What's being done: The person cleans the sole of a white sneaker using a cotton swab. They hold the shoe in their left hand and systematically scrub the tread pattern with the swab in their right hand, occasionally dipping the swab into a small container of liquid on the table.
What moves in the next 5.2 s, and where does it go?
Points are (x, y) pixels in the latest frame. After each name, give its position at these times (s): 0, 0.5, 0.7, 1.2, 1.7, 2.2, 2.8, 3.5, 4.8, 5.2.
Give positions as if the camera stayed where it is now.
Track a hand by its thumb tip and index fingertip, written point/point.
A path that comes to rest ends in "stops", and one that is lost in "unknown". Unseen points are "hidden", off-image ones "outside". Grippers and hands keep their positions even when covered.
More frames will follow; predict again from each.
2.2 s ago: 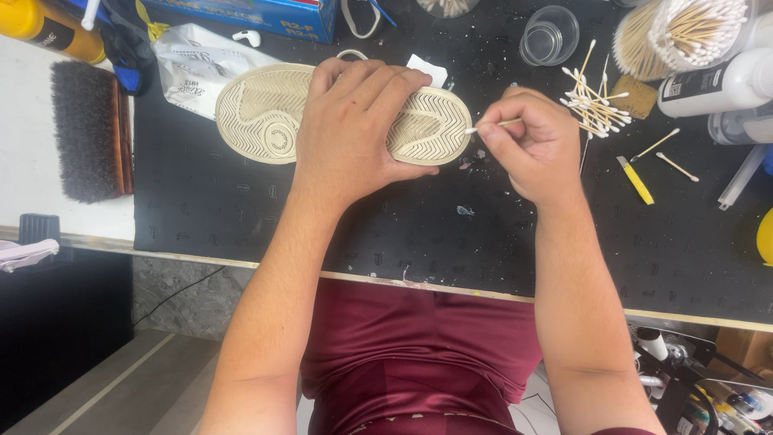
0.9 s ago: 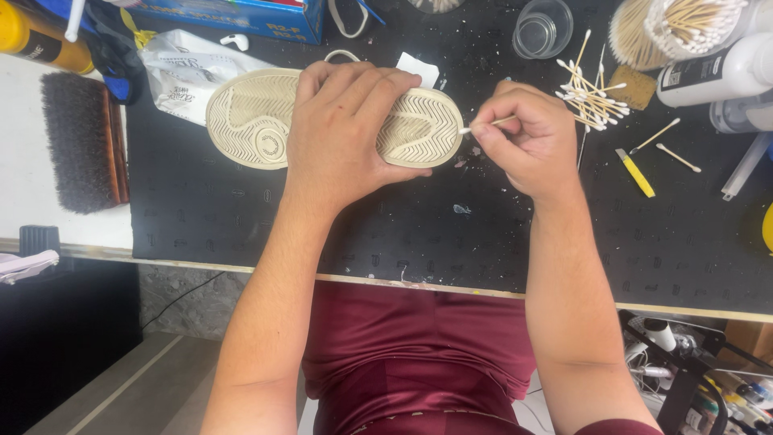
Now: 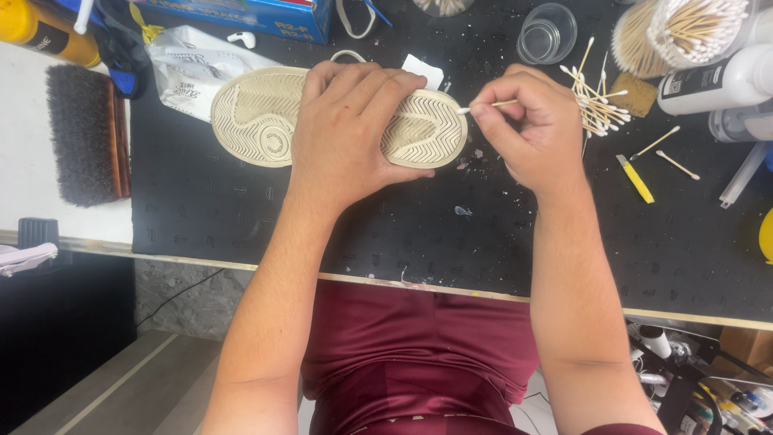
wooden cotton swab: (490, 105) (526, 86) (574, 44) (536, 66) (496, 91) (499, 109) (497, 104) (495, 110) (494, 102) (494, 112)
left hand: (427, 172)/(418, 81) (429, 173)/(417, 82) (432, 159)/(411, 66) (436, 141)/(402, 48) (434, 143)/(405, 55) stops
right hand: (479, 113)/(485, 114) (516, 85)/(519, 88) (559, 42)/(568, 47) (528, 65)/(532, 64) (482, 93)/(486, 91) (483, 102)/(486, 101) (479, 103)/(483, 103) (476, 107)/(481, 108) stops

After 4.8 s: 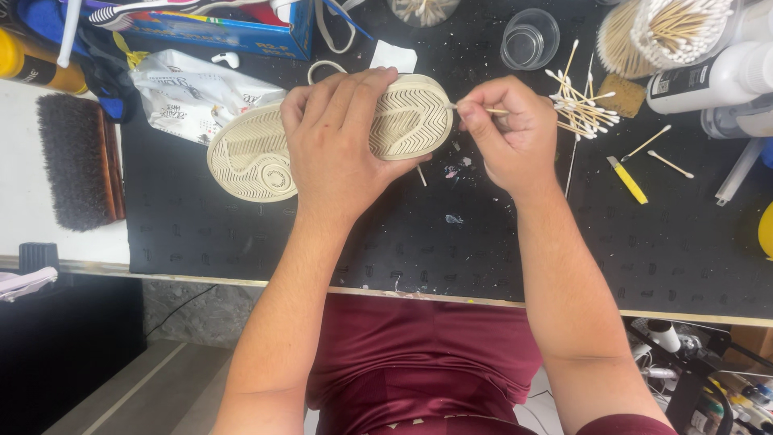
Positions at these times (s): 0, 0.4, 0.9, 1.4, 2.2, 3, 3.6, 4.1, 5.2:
wooden cotton swab: (482, 109) (483, 119) (483, 109) (564, 77) hidden (472, 13) stops
wooden cotton swab: hidden hidden hidden hidden hidden hidden (578, 120) (573, 65) (485, 95)
left hand: (425, 151)/(389, 73) (424, 152)/(389, 72) (425, 152)/(388, 70) (414, 153)/(381, 62) (407, 144)/(374, 48) (413, 145)/(384, 52) (413, 142)/(380, 52) (410, 141)/(378, 53) (402, 146)/(375, 55)
right hand: (465, 110)/(469, 110) (462, 114)/(467, 116) (464, 109)/(470, 109) (550, 69)/(552, 76) outside (569, 138)/(575, 127) (578, 125)/(578, 125) (576, 70)/(576, 73) (471, 94)/(476, 91)

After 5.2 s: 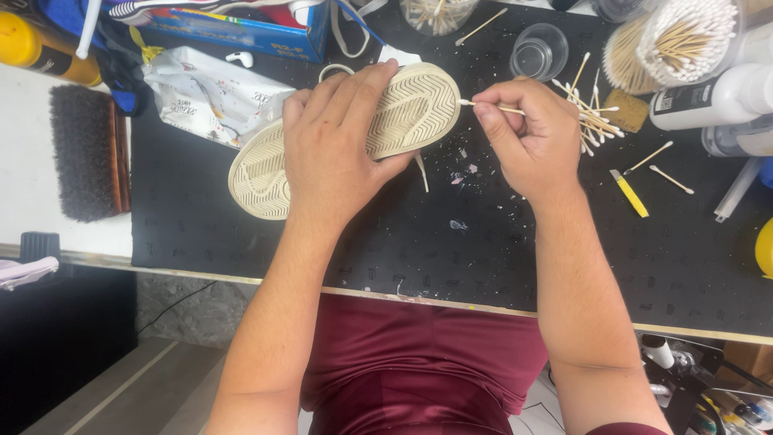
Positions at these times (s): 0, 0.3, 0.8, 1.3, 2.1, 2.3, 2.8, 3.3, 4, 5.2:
white sneaker: (343, 139) (344, 138) (344, 138) (344, 140) (344, 139) (345, 140) (345, 142) (343, 142) (348, 140) (361, 141)
wooden cotton swab: (494, 106) (488, 113) (489, 117) (490, 109) (484, 125) (487, 112) (483, 124) (546, 81) (559, 65) (498, 108)
left hand: (411, 153)/(390, 64) (416, 155)/(390, 63) (417, 155)/(389, 63) (417, 157)/(388, 65) (417, 157)/(389, 63) (418, 157)/(390, 64) (417, 157)/(388, 66) (417, 155)/(387, 66) (395, 157)/(367, 65) (408, 157)/(368, 76)
right hand: (481, 105)/(485, 103) (477, 113)/(482, 112) (477, 115)/(481, 116) (476, 103)/(487, 107) (470, 122)/(481, 125) (475, 110)/(485, 115) (471, 122)/(480, 123) (537, 68)/(542, 79) (555, 61)/(551, 69) (486, 102)/(487, 104)

